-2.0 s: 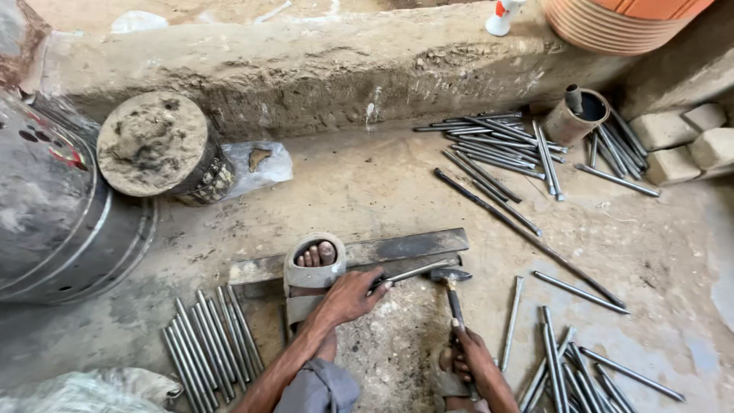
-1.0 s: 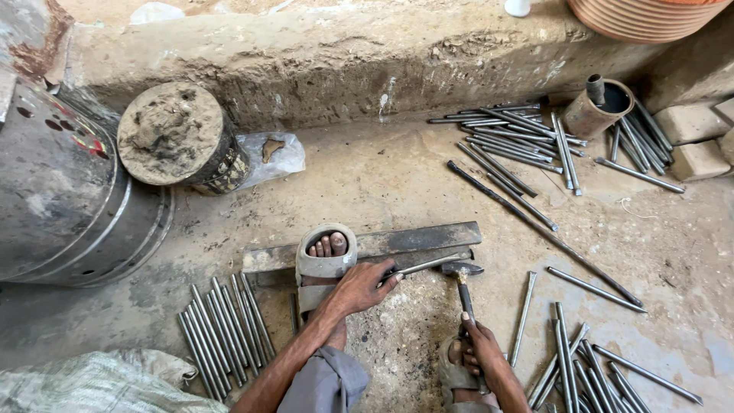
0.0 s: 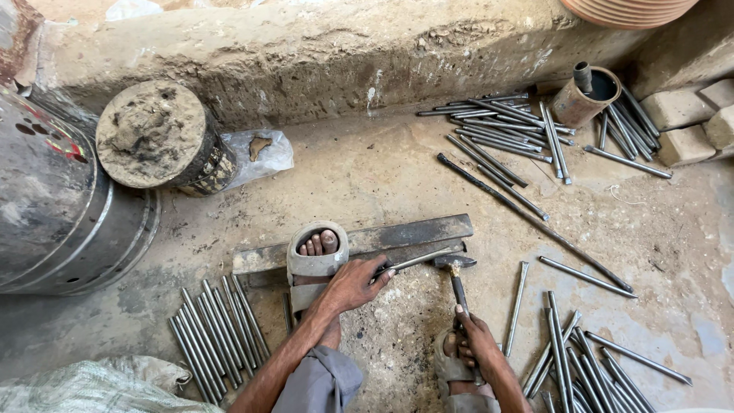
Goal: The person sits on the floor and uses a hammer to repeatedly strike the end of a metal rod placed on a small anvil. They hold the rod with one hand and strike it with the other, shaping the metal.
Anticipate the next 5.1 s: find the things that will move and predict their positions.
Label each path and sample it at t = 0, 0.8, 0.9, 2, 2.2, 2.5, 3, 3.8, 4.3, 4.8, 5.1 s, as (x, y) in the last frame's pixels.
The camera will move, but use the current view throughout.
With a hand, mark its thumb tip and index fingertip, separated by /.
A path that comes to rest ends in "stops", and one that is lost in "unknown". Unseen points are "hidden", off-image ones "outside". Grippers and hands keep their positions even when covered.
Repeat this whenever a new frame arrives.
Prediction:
hammer: (459, 288) (458, 288) (458, 287) (458, 287) (457, 287) (458, 287) (458, 288) (459, 261) (492, 235) (489, 238) (488, 249)
short steel rod: (413, 262) (413, 261) (413, 261) (412, 261) (412, 261) (412, 261) (402, 256) stops
left hand: (391, 276)/(384, 268) (390, 277)/(385, 267) (390, 276)/(385, 266) (388, 276)/(384, 267) (389, 275)/(384, 267) (389, 275)/(384, 267) (381, 270)/(377, 264) (381, 270)/(376, 253) (384, 268)/(383, 253) (387, 272)/(385, 262) (388, 269)/(388, 257)
right hand: (460, 312)/(456, 328) (461, 313)/(455, 328) (460, 313)/(454, 328) (459, 310)/(454, 327) (459, 310)/(454, 326) (459, 310)/(454, 327) (465, 315)/(454, 322) (467, 291)/(467, 295) (506, 274)/(501, 282) (498, 267)/(502, 271) (486, 273)/(488, 270)

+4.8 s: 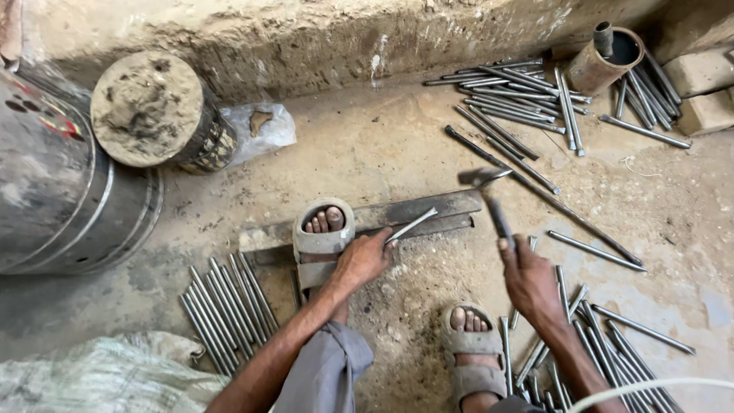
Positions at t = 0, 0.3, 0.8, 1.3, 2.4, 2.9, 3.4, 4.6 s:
hammer: (497, 213) (496, 224) (468, 238) (495, 246) (472, 219) stops
short steel rod: (407, 227) (408, 227) (405, 229) (404, 228) (411, 223) (410, 226) (409, 227) (373, 266)
left hand: (393, 248)/(391, 238) (394, 245)/(393, 233) (393, 242)/(392, 231) (388, 244)/(384, 234) (397, 233)/(384, 252) (400, 236)/(389, 248) (400, 233)/(388, 246) (364, 262)/(363, 269)
right hand: (505, 242)/(509, 246) (493, 248)/(495, 245) (481, 254)/(484, 259) (499, 269)/(496, 281) (478, 241)/(490, 237) (478, 238)/(481, 242) (478, 243)/(485, 243) (477, 251)/(484, 251)

